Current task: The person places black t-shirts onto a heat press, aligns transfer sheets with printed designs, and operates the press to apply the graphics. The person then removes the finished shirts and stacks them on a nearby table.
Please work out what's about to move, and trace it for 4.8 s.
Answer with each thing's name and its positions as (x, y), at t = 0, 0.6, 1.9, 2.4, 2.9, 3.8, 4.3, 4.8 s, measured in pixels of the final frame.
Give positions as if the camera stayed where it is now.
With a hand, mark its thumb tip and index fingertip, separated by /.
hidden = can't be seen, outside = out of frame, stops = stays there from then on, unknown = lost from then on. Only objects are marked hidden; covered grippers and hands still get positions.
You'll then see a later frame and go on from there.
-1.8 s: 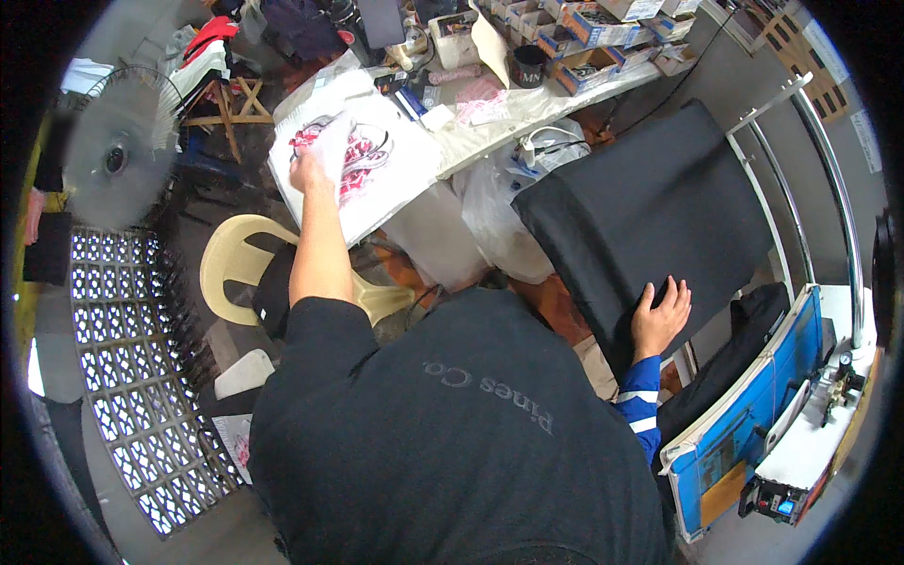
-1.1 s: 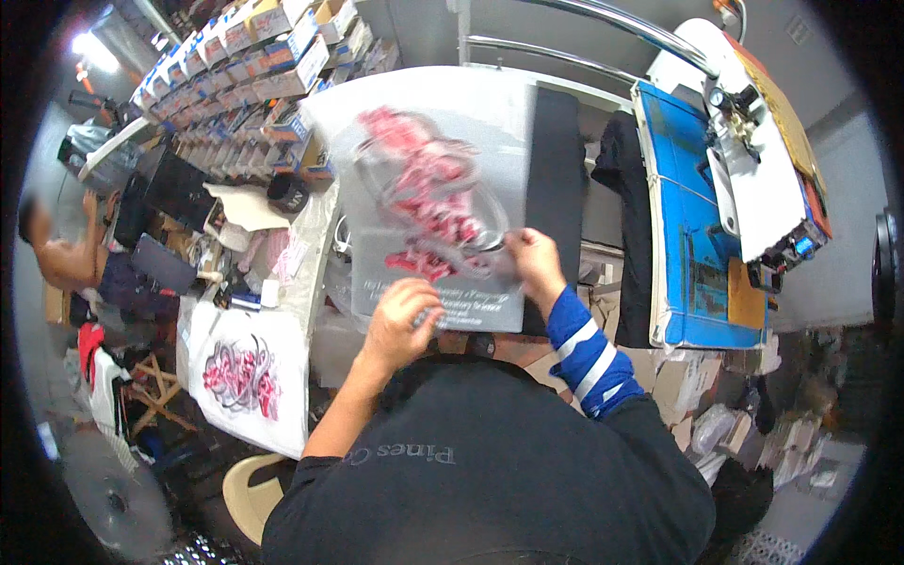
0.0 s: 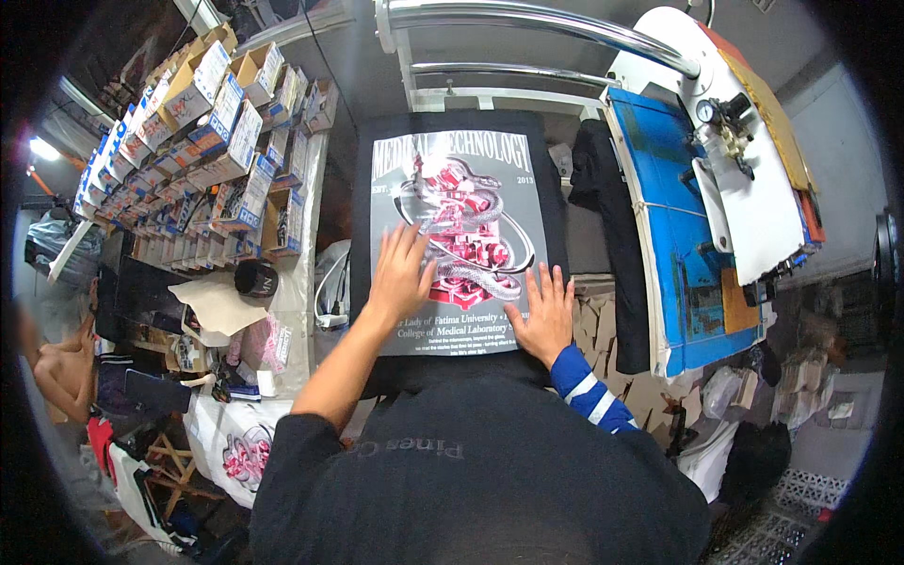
left hand: (435, 263)/(427, 234) (439, 135)/(441, 121) (398, 315)/(389, 278) (398, 313)/(388, 277) (401, 313)/(391, 276) (379, 253)/(372, 238) (346, 159)/(353, 165) (343, 157)/(344, 159)
right hand: (509, 307)/(532, 272) (511, 315)/(534, 278) (522, 304)/(537, 271) (521, 304)/(538, 270) (522, 304)/(541, 270) (544, 221)/(553, 215) (549, 145)/(544, 148) (559, 142)/(553, 144)

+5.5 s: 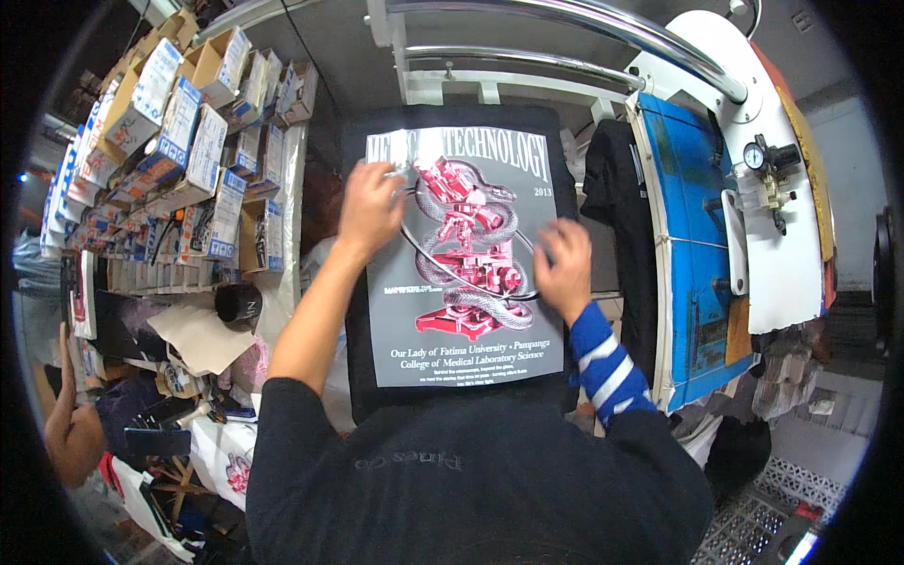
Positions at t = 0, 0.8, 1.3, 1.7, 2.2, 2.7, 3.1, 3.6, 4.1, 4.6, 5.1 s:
left hand: (400, 191)/(401, 177) (449, 149)/(450, 142) (439, 140)/(439, 136) (324, 164)/(336, 174) (317, 174)/(320, 172) (323, 172)/(325, 169) (360, 288)/(356, 270) (390, 345)/(385, 315) (348, 246)/(342, 233) (320, 165)/(328, 165) (318, 164)/(327, 162)
right hand: (539, 247)/(544, 233) (531, 304)/(542, 276) (538, 280)/(545, 267) (554, 143)/(541, 147) (562, 141)/(554, 140) (569, 139)/(562, 140) (554, 261)/(560, 244) (535, 331)/(544, 304) (569, 225)/(576, 217) (557, 139)/(553, 141) (569, 144)/(561, 147)

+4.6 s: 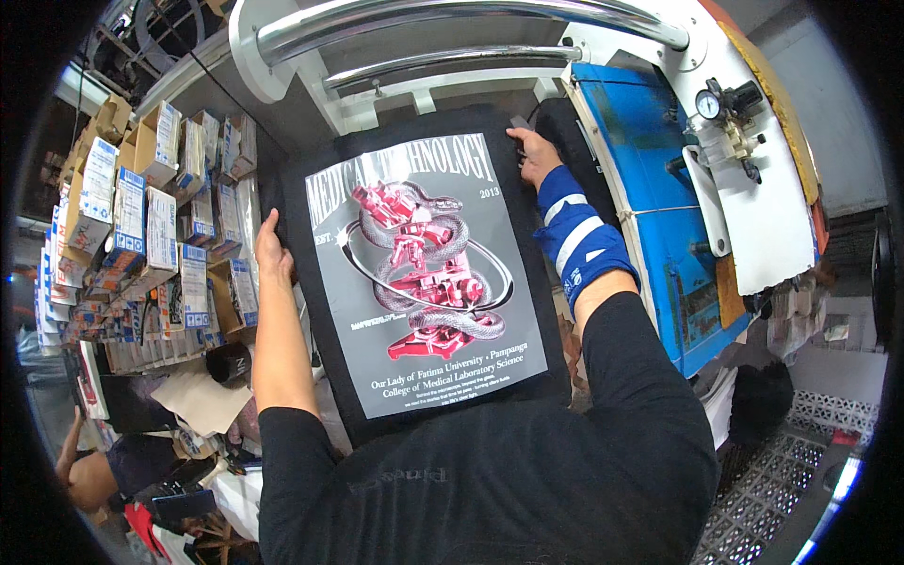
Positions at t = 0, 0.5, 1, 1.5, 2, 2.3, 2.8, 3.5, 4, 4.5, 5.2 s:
left hand: (277, 209)/(285, 207) (275, 209)/(283, 205) (326, 369)/(331, 365) (314, 375)/(311, 360) (307, 375)/(307, 360) (312, 373)/(311, 360) (371, 386)/(352, 369) (370, 386)/(352, 369) (320, 347)/(325, 341) (306, 377)/(302, 358) (380, 406)/(369, 392)
right hand: (505, 131)/(501, 133) (518, 133)/(511, 137) (568, 303)/(560, 302) (579, 305)/(572, 295) (576, 304)/(571, 293) (577, 303)/(573, 291) (529, 348)/(533, 334) (527, 351)/(532, 335) (563, 293)/(551, 297) (577, 305)/(575, 293) (710, 294)/(715, 294)

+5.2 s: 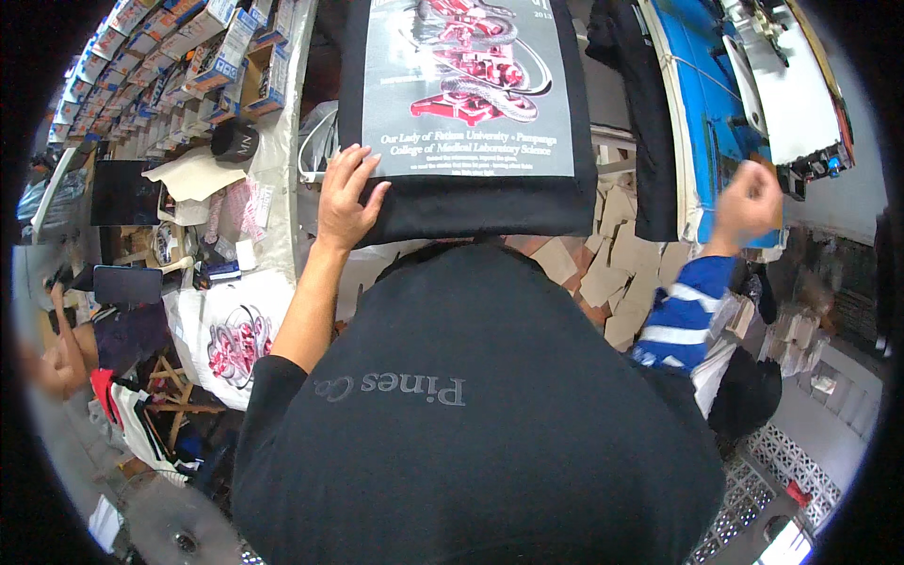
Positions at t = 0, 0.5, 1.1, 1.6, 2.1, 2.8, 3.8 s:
blue and white heat press head: (742, 99) (744, 109) (688, 93) (547, 57) (490, 52) (452, 53) hidden
black printed t-shirt: (643, 113) (643, 113) (643, 113) (643, 113) (643, 113) (708, 140) outside
left hand: (380, 184)/(374, 156) (392, 185)/(392, 164) (398, 185)/(395, 161) (322, 239)/(314, 228) (406, 307)/(401, 299) (605, 208)/(605, 210) outside
right hand: (744, 158)/(749, 164) (773, 154)/(786, 171) (712, 129)/(731, 141) (527, 93)/(628, 14) (423, 84)/outside (738, 220)/(736, 218) outside

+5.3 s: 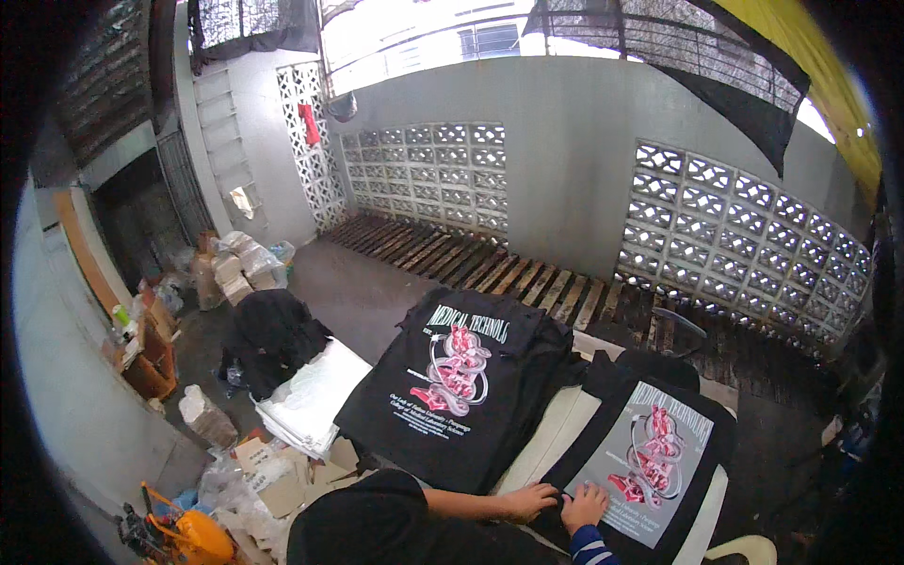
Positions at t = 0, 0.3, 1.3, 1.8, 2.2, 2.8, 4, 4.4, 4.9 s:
black printed t-shirt: (647, 459) (647, 459) (647, 459) (647, 459) (647, 459) (629, 475) (653, 497) (656, 511) (628, 520)
translucent transfer film: (647, 460) (653, 460) (655, 456) (646, 472) (731, 487) hidden outside outside outside
left hand: (534, 511)/(554, 501) (532, 518)/(556, 504) (583, 508)/(597, 496) (587, 509)/(601, 487) (574, 519)/(590, 497) (593, 408)/(590, 394) (650, 483)/(664, 467) (654, 496)/(666, 491) (624, 503)/(634, 496)
right hand: (565, 498)/(582, 486) (570, 498)/(570, 486) (608, 503)/(624, 480) (682, 485)/(683, 489) (786, 496)/(789, 497) unknown

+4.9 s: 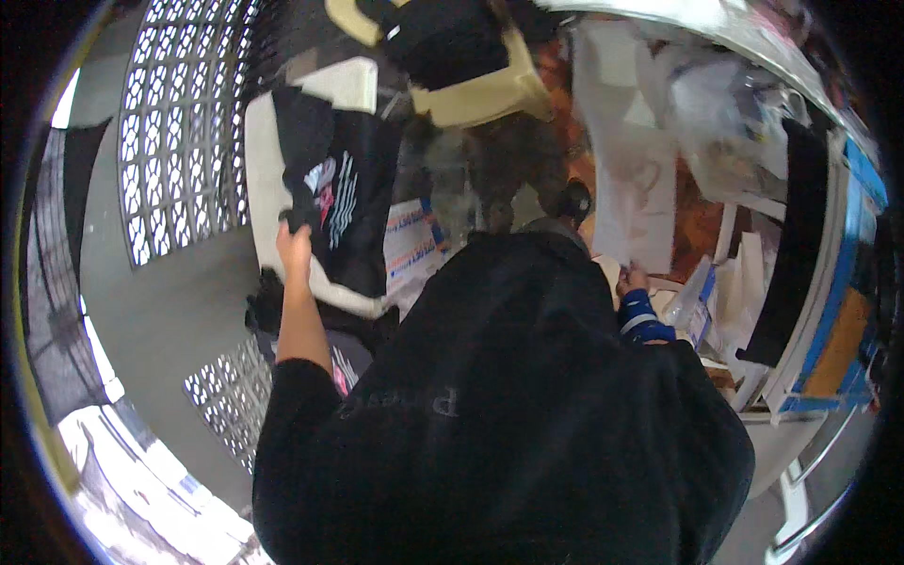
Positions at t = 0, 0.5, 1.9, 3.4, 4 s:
black printed t-shirt: (336, 191) (389, 191) (606, 513) (741, 460) (741, 460)
translucent transfer film: (633, 191) (616, 91) (616, 91) hidden hidden
left hand: (306, 226)/(300, 217) (445, 243)/(439, 232) (657, 475)/(664, 501) (773, 430)/(781, 433) (754, 426)/(761, 430)
right hand: (622, 272)/(624, 262) (496, 129)/(478, 160) (582, 538)/(589, 539) (772, 452)/(777, 449) (773, 457)/(780, 451)

